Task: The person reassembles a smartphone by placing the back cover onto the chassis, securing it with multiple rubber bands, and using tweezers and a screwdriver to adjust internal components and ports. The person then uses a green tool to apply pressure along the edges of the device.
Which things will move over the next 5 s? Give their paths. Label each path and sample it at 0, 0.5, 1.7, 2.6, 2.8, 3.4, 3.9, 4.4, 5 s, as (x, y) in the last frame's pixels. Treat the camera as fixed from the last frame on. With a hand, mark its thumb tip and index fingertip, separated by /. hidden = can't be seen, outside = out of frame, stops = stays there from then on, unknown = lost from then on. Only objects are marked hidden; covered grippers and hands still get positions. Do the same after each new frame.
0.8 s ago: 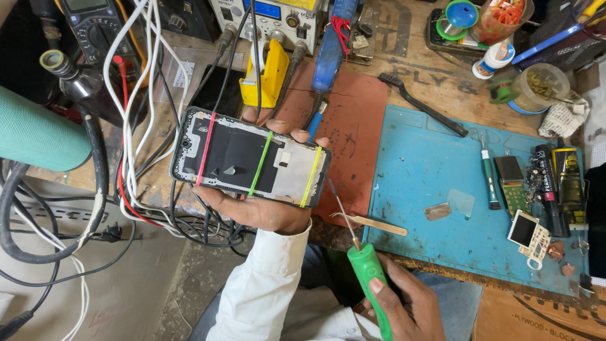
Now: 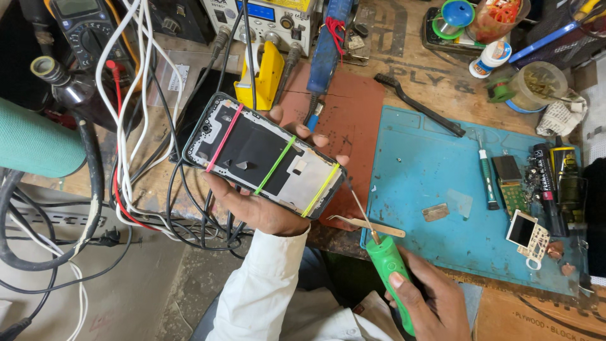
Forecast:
smartphone with rubber bands: (263, 157) (282, 153) (305, 157) (324, 169) (325, 169) (331, 176) (330, 206) (324, 213) (311, 219)
green rotary tool with metal tip: (394, 273) (427, 258) (421, 246) (415, 237) (414, 236) (412, 228) (446, 235) (431, 229) (443, 228)
left hand: (201, 175)/(271, 115) (216, 154)/(299, 118) (236, 147)/(332, 120) (265, 152)/(347, 128) (267, 157)/(340, 121) (270, 161)/(359, 132) (288, 165)/(364, 135) (287, 170)/(374, 149) (283, 156)/(384, 165)
right hand: (396, 276)/(392, 248) (424, 270)/(434, 238) (415, 259)/(429, 225) (414, 251)/(428, 221) (412, 248)/(425, 217) (411, 243)/(423, 212) (445, 252)/(457, 215) (425, 243)/(438, 207) (435, 244)/(451, 205)

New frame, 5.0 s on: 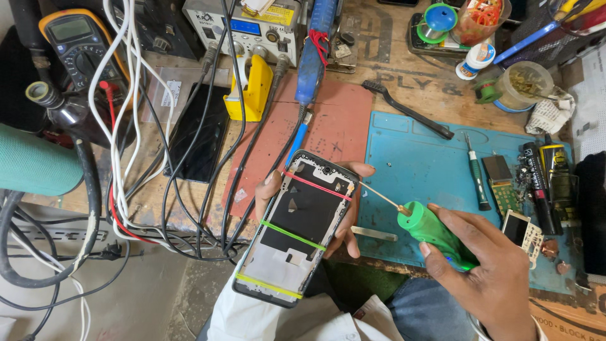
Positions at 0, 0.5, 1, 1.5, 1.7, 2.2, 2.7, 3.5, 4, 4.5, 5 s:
green rotary tool with metal tip: (432, 231) (432, 234) (418, 227) (408, 228) (405, 227) (396, 229) (404, 230) (407, 234) stops
left hand: (267, 167)/(368, 171) (285, 164)/(374, 174) (286, 167)/(369, 181) (283, 167)/(366, 178) (284, 168)/(367, 178) (278, 172)/(360, 171) (274, 172)/(358, 178) (273, 175)/(354, 191) (278, 175)/(359, 184) (299, 172)/(376, 203) (300, 171)/(370, 203)
right hand: (424, 247)/(438, 207) (424, 252)/(442, 210) (413, 243)/(427, 203) (402, 242)/(413, 204) (400, 241)/(409, 204) (394, 242)/(402, 208) (403, 246)/(407, 210) (407, 248)/(410, 212) stops

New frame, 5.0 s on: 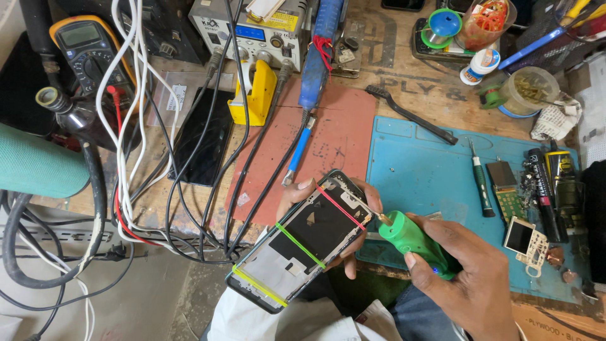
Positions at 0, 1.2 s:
smartphone with rubber bands: (302, 241) (341, 182)
green rotary tool with metal tip: (412, 242) (452, 222)
left hand: (302, 177)/(373, 211) (310, 159)/(315, 138)
right hand: (408, 256)/(414, 219) (451, 227)/(462, 199)

